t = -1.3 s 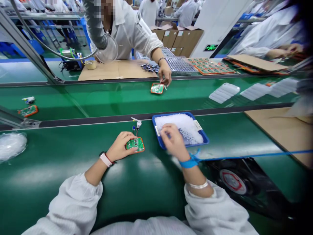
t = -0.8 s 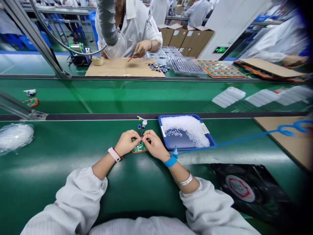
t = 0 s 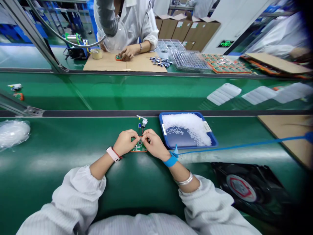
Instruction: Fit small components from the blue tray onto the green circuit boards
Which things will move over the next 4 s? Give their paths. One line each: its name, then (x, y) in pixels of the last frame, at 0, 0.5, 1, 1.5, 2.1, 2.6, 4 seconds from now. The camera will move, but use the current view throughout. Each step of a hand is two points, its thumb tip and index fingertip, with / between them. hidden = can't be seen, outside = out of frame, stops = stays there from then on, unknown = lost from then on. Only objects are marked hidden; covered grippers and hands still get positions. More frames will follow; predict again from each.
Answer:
green circuit board in orange frame: (139, 146) (142, 145) (141, 145) (143, 146) (144, 148) (146, 148) (125, 100)
left hand: (139, 139)/(140, 142) (138, 138)/(137, 138) (138, 138)/(138, 138) (139, 138)/(140, 139) (139, 138)/(139, 141) (140, 139)/(139, 141) (124, 104)/(121, 97)
right hand: (142, 139)/(143, 143) (186, 130)/(186, 133) (185, 131)/(185, 134) (181, 129)/(180, 132) (142, 139)/(142, 141) (144, 140)/(144, 143) (155, 129)/(151, 130)

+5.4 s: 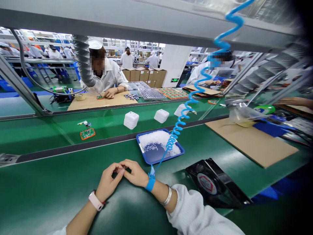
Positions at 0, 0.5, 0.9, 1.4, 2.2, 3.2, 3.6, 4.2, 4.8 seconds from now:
green circuit board in orange frame: (99, 97) (99, 97) (99, 97) (99, 97) (99, 97) (99, 97) (99, 97) (115, 151) (120, 169)
left hand: (123, 170)/(123, 172) (123, 170)/(123, 171) (122, 169)/(119, 173) (123, 172)/(117, 179) (122, 171)/(119, 180) (124, 172)/(119, 181) (122, 171)/(121, 181) (118, 160)/(116, 142) (123, 177)/(120, 157)
right hand: (123, 171)/(117, 169) (121, 169)/(119, 172) (121, 169)/(120, 173) (120, 174)/(121, 177) (119, 173)/(122, 178) (120, 173)/(121, 178) (119, 174)/(121, 178) (159, 146)/(159, 148) (160, 147)/(159, 150)

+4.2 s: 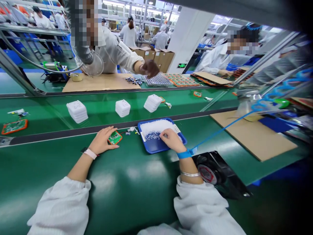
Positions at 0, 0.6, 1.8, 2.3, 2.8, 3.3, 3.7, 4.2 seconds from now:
green circuit board in orange frame: (115, 138) (123, 157) (123, 166) (124, 160) (123, 158) (123, 159) stops
left hand: (119, 147)/(117, 129) (124, 164)/(120, 144) (124, 155)/(126, 158) (132, 169)/(128, 150) (130, 167)/(128, 150) (130, 167)/(128, 151) unknown
right hand: (161, 135)/(161, 137) (163, 136)/(161, 139) (127, 155)/(127, 159) (156, 137)/(157, 140) (160, 137)/(160, 139) (160, 139)/(160, 142) (159, 139)/(160, 141) (146, 142)/(145, 145)

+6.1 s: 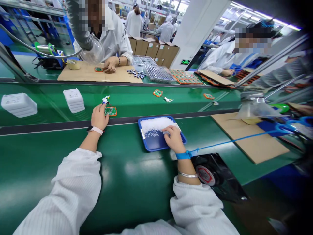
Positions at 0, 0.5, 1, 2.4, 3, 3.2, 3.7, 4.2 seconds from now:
green circuit board in orange frame: (111, 112) (61, 115) stops
left hand: (109, 112)/(106, 104) (115, 149)/(116, 140) (116, 150)/(117, 143) (115, 149)/(117, 143) (115, 149)/(117, 144) (116, 149)/(117, 143) (115, 150)/(116, 143) (115, 147)/(116, 142)

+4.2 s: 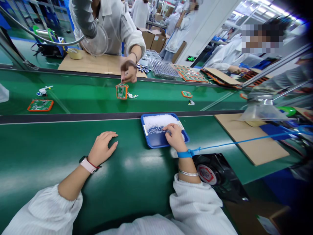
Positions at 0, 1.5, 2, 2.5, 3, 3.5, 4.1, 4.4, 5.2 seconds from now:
green circuit board in orange frame: (122, 92) (125, 132) (123, 144) (122, 154) (120, 154) (122, 152) (121, 152) (120, 153) (123, 155)
left hand: (117, 142)/(118, 136) (127, 138)/(124, 125) (124, 151)/(122, 137) (125, 147)/(126, 144) (123, 144)/(124, 148) (123, 145)/(124, 144) (124, 145)/(125, 144) (124, 144)/(125, 145) (123, 144)/(122, 147)
right hand: (168, 133)/(163, 129) (169, 133)/(164, 130) (165, 130)/(164, 131) (134, 141)/(134, 144) (127, 144)/(127, 148) (166, 129)/(167, 131) (153, 132)/(152, 135) (127, 143)/(127, 146) (127, 144)/(127, 147)

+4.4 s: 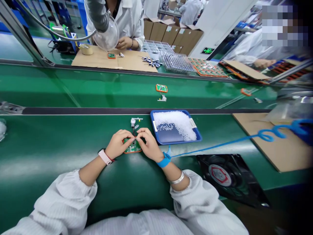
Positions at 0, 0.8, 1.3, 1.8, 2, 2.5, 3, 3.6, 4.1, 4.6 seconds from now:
green circuit board in orange frame: (133, 146) (139, 149) (141, 122) (114, 98) (111, 97) (102, 97) stops
left hand: (134, 139)/(135, 140) (133, 139)/(132, 141) (127, 125)/(123, 116) (114, 101)/(110, 94) (118, 109)/(117, 108) (124, 135)/(123, 135) stops
right hand: (137, 138)/(137, 141) (137, 139)/(136, 142) (149, 131)/(146, 134) (145, 134)/(140, 134) (141, 137)/(137, 139) (174, 126)/(169, 123) (179, 128)/(174, 127) (177, 130)/(171, 129) (177, 129)/(171, 129) (182, 129)/(177, 127)

